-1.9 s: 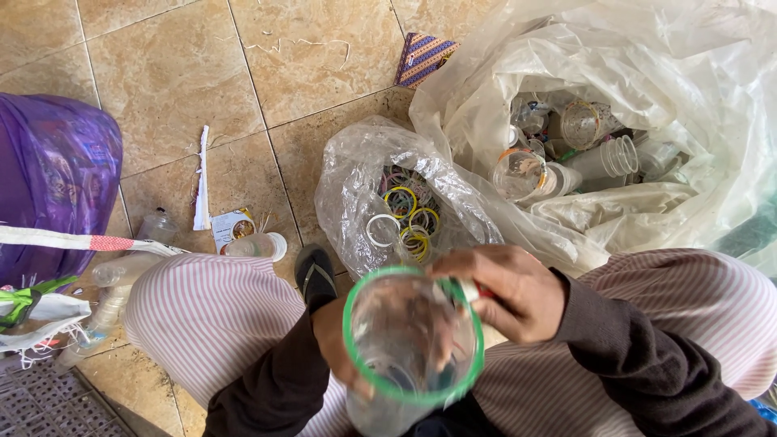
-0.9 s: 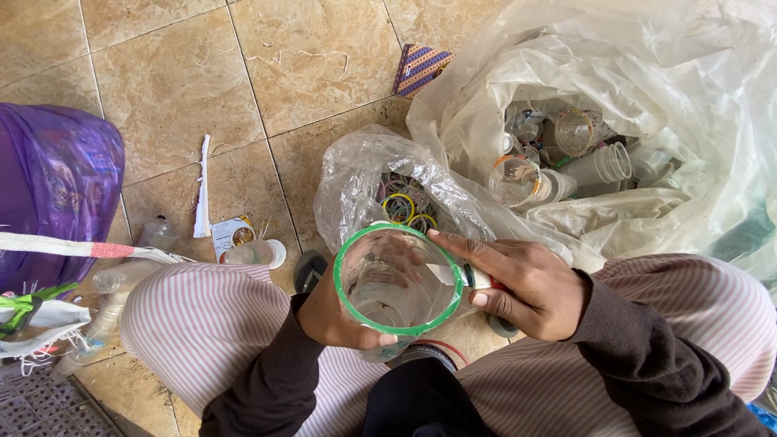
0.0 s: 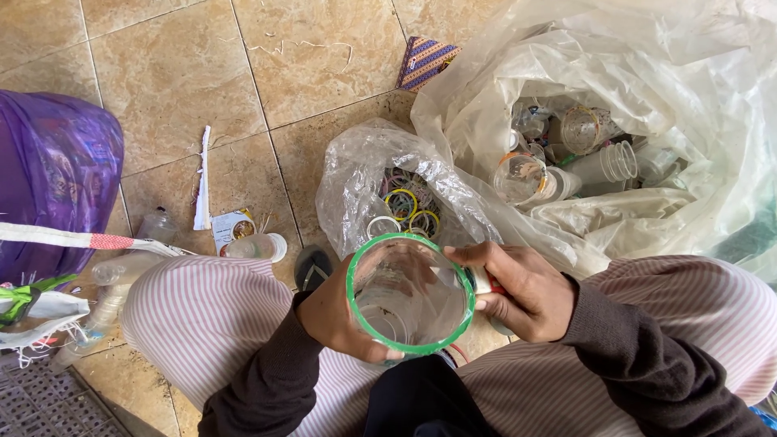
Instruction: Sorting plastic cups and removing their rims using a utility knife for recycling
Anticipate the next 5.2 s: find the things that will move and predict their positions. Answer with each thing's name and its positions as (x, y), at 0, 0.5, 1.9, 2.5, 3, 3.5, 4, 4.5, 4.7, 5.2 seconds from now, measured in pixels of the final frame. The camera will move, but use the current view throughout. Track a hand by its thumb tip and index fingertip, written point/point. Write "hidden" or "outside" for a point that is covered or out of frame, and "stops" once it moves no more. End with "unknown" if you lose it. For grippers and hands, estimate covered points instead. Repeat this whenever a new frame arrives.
clear plastic cup with green logo: (406, 300) (403, 278) (393, 307) (396, 316) (394, 323) (397, 331) (397, 334) (400, 296) (416, 288) (382, 274)
green cup rim: (410, 294) (409, 273) (399, 297) (405, 305) (403, 313) (405, 321) (406, 323) (413, 276) (427, 284) (389, 260)
red and white utility knife: (488, 282) (482, 261) (478, 281) (474, 284) (471, 285) (469, 286) (467, 286) (470, 260) (470, 258) (479, 258)
left hand: (389, 355)/(424, 256) (412, 332)/(406, 224) (374, 359)/(413, 268) (373, 364)/(423, 275) (369, 376)/(425, 280) (363, 376)/(426, 287) (367, 364)/(424, 286) (370, 346)/(414, 259) (393, 353)/(421, 252) (375, 332)/(398, 232)
right hand: (473, 300)/(452, 257) (468, 272)/(447, 227) (462, 302)/(447, 254) (458, 304)/(437, 248) (455, 309)/(436, 257) (468, 309)/(436, 261) (467, 309)/(437, 266) (453, 273)/(450, 229) (453, 269)/(449, 215) (466, 280)/(456, 219)

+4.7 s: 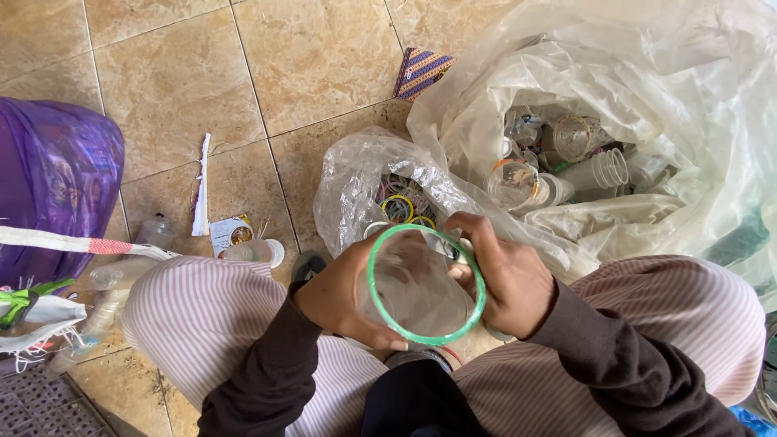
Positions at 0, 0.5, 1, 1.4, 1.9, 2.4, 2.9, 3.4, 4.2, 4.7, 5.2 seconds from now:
clear plastic cup with green logo: (415, 286) (382, 272) (393, 294) (405, 211) (422, 190) (423, 189) (410, 195) (388, 199) (386, 200) (393, 197) (383, 199)
green cup rim: (426, 283) (389, 259) (401, 278) (435, 169) (448, 147) (456, 144) (422, 163) (387, 197) (391, 198) (395, 193) (388, 191)
red and white utility knife: (469, 259) (477, 258) (477, 264) (495, 217) (501, 212) (501, 247) (482, 225) (472, 248) (469, 245) (465, 242) (459, 238)
left hand: (392, 350)/(421, 252) (375, 330)/(398, 232) (365, 323)/(416, 246) (295, 190)/(374, 181) (369, 211)/(372, 188) (389, 222)/(379, 190) (397, 218)/(375, 191) (390, 227)/(365, 193) (389, 236)/(353, 180) (427, 223)/(417, 201) (406, 218)/(409, 221)
right hand: (452, 269)/(448, 216) (464, 279)/(454, 219) (468, 274)/(436, 228) (484, 207)/(469, 177) (492, 189)/(483, 165) (496, 187)/(483, 171) (464, 197)/(465, 169) (429, 239)/(433, 193) (427, 236)/(431, 188) (433, 226)/(440, 189) (434, 235)/(445, 218)

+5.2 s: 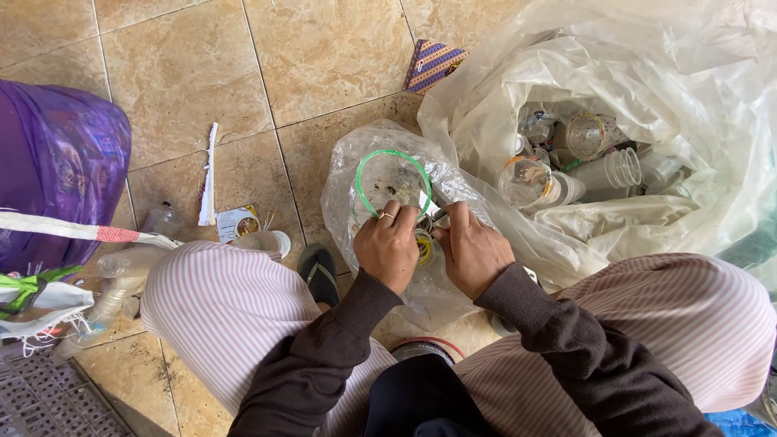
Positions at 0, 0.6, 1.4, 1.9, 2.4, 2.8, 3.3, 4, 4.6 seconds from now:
clear plastic cup with green logo: (388, 194) (391, 200) (425, 214) (431, 228) (408, 217) (369, 199) (379, 202) (382, 210) (382, 209)
green cup rim: (393, 187) (396, 195) (429, 213) (429, 203) (411, 220) (390, 212) (385, 206) (389, 212) (395, 210)
red and white utility knife: (464, 235) (461, 237) (485, 215) (469, 224) (459, 222) (439, 232) (461, 243) (471, 239) (470, 234)
left hand: (411, 214)/(414, 217) (408, 222)/(419, 229) (433, 245)/(440, 247) (348, 207)/(362, 211) (416, 227)/(417, 234) (406, 216)/(394, 213) (409, 215)/(399, 218) (415, 236)/(408, 237) (415, 235)/(411, 237)
right hand: (438, 232)/(449, 215) (438, 233)/(447, 217) (458, 212)/(463, 207) (457, 232)/(463, 218) (440, 223)/(450, 211) (426, 234)/(437, 221) (417, 248)/(434, 227) (422, 245)/(441, 218) (427, 240)/(443, 216)

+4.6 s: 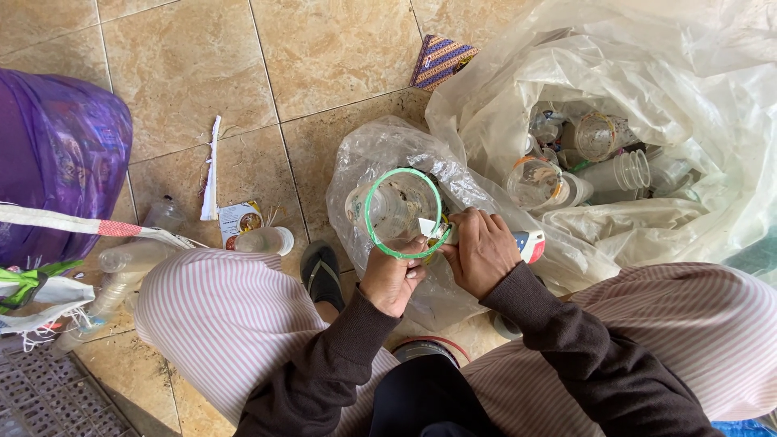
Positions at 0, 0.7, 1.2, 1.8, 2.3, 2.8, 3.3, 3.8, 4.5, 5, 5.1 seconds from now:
clear plastic cup with green logo: (391, 211) (398, 218) (403, 229) (449, 201) (438, 237) (427, 213) (450, 248) (423, 247) stops
green cup rim: (404, 212) (416, 223) (427, 245) (458, 213) (439, 241) (429, 215) (463, 247) (437, 208) (436, 203) (460, 208) (464, 211)
red and white utility knife: (481, 239) (494, 235) (471, 238) (518, 217) (508, 211) (513, 219) (511, 229) (495, 235) (481, 245) (490, 240) (490, 241)
left hand: (425, 238)/(420, 241) (427, 250)/(420, 246) (430, 266)/(420, 254) (405, 268)/(388, 215) (409, 216)/(421, 201) (392, 208)/(397, 187) (466, 304)/(444, 189) (440, 230)/(403, 214) (425, 233)/(395, 213) (452, 252)/(418, 221) (449, 249)/(420, 217)
right hand: (436, 244)/(454, 219) (453, 242)/(468, 218) (443, 243)/(461, 241) (481, 207)/(493, 220) (485, 204)/(492, 201) (469, 218)/(470, 205) (471, 209)/(466, 211) (483, 237)/(485, 213) (465, 262)/(452, 221) (456, 255)/(444, 201) (455, 257)/(443, 202)

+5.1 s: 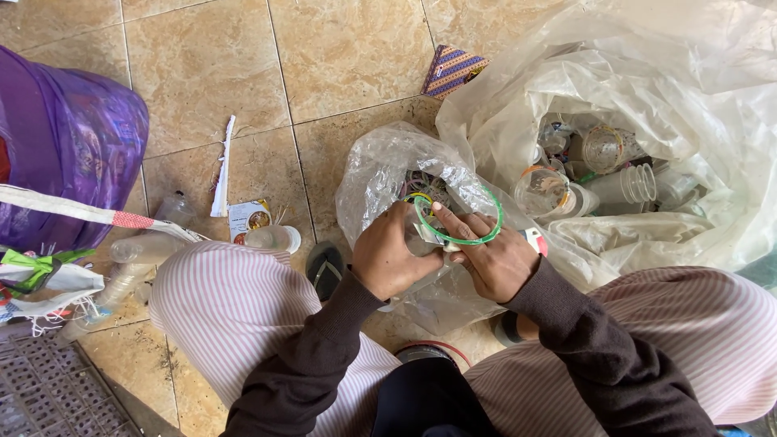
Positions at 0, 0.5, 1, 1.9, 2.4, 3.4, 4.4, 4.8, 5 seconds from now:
clear plastic cup with green logo: (416, 249) (424, 249) (426, 262) (401, 197) (381, 206) (413, 220) (434, 230) stops
green cup rim: (459, 214) (465, 223) (465, 214) (465, 211) (469, 213) (476, 227) (493, 219) (500, 231) (497, 217)
red and white utility knife: (483, 243) (489, 240) (491, 237) (460, 244) (469, 248) (469, 249) (476, 257) (483, 269) (483, 264)
left hand: (443, 249)/(417, 219) (431, 247)/(421, 223) (433, 225)/(432, 216) (408, 209)/(411, 227) (418, 212)/(416, 233) (421, 226)/(418, 242) (434, 227)/(444, 195) (448, 260)/(451, 199) (442, 249)/(434, 224)
right hand: (449, 258)/(439, 204) (447, 254)/(434, 202) (455, 242)/(455, 185) (450, 243)/(445, 192) (461, 249)/(442, 207) (460, 245)/(440, 211) (469, 258)/(447, 209) (476, 280)/(448, 223) (478, 278)/(462, 206)

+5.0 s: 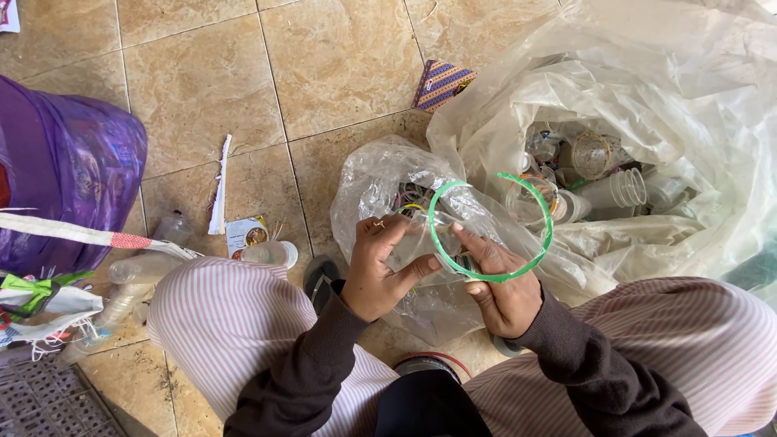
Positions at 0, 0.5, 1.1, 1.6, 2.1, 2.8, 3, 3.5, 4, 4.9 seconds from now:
clear plastic cup with green logo: (431, 245) (423, 267) (422, 293) (432, 301) (423, 307) (404, 277) (422, 246) (231, 247) (234, 241) (280, 243)
green cup rim: (490, 228) (466, 202) (460, 205) (469, 214) (459, 224) (456, 271) (456, 283) stops
red and white utility knife: (478, 276) (469, 258) (482, 261) (491, 251) (480, 260) (479, 266) (506, 252) (510, 255) (518, 254) (500, 246)
short stack of clear cups with white rims: (268, 255) (268, 255) (268, 255) (268, 255) (268, 255) (268, 255) (268, 255) (268, 255) (268, 255) (292, 264)
left hand: (437, 262)/(429, 237) (410, 231)/(412, 244) (417, 244)/(417, 263) (431, 254)/(422, 278) (430, 270)/(430, 281) (384, 244)/(372, 225) (371, 238)/(373, 239) (236, 248)/(187, 236) (242, 244)/(193, 231) (299, 233)/(260, 219)
right hand: (474, 289)/(456, 218) (459, 271)/(458, 246) (471, 273)/(464, 250) (469, 265)/(462, 238) (452, 272)/(445, 248) (449, 273)/(445, 262) (467, 250)/(471, 245) (480, 246)/(474, 234) (485, 244)/(481, 233) (468, 248)/(462, 233)

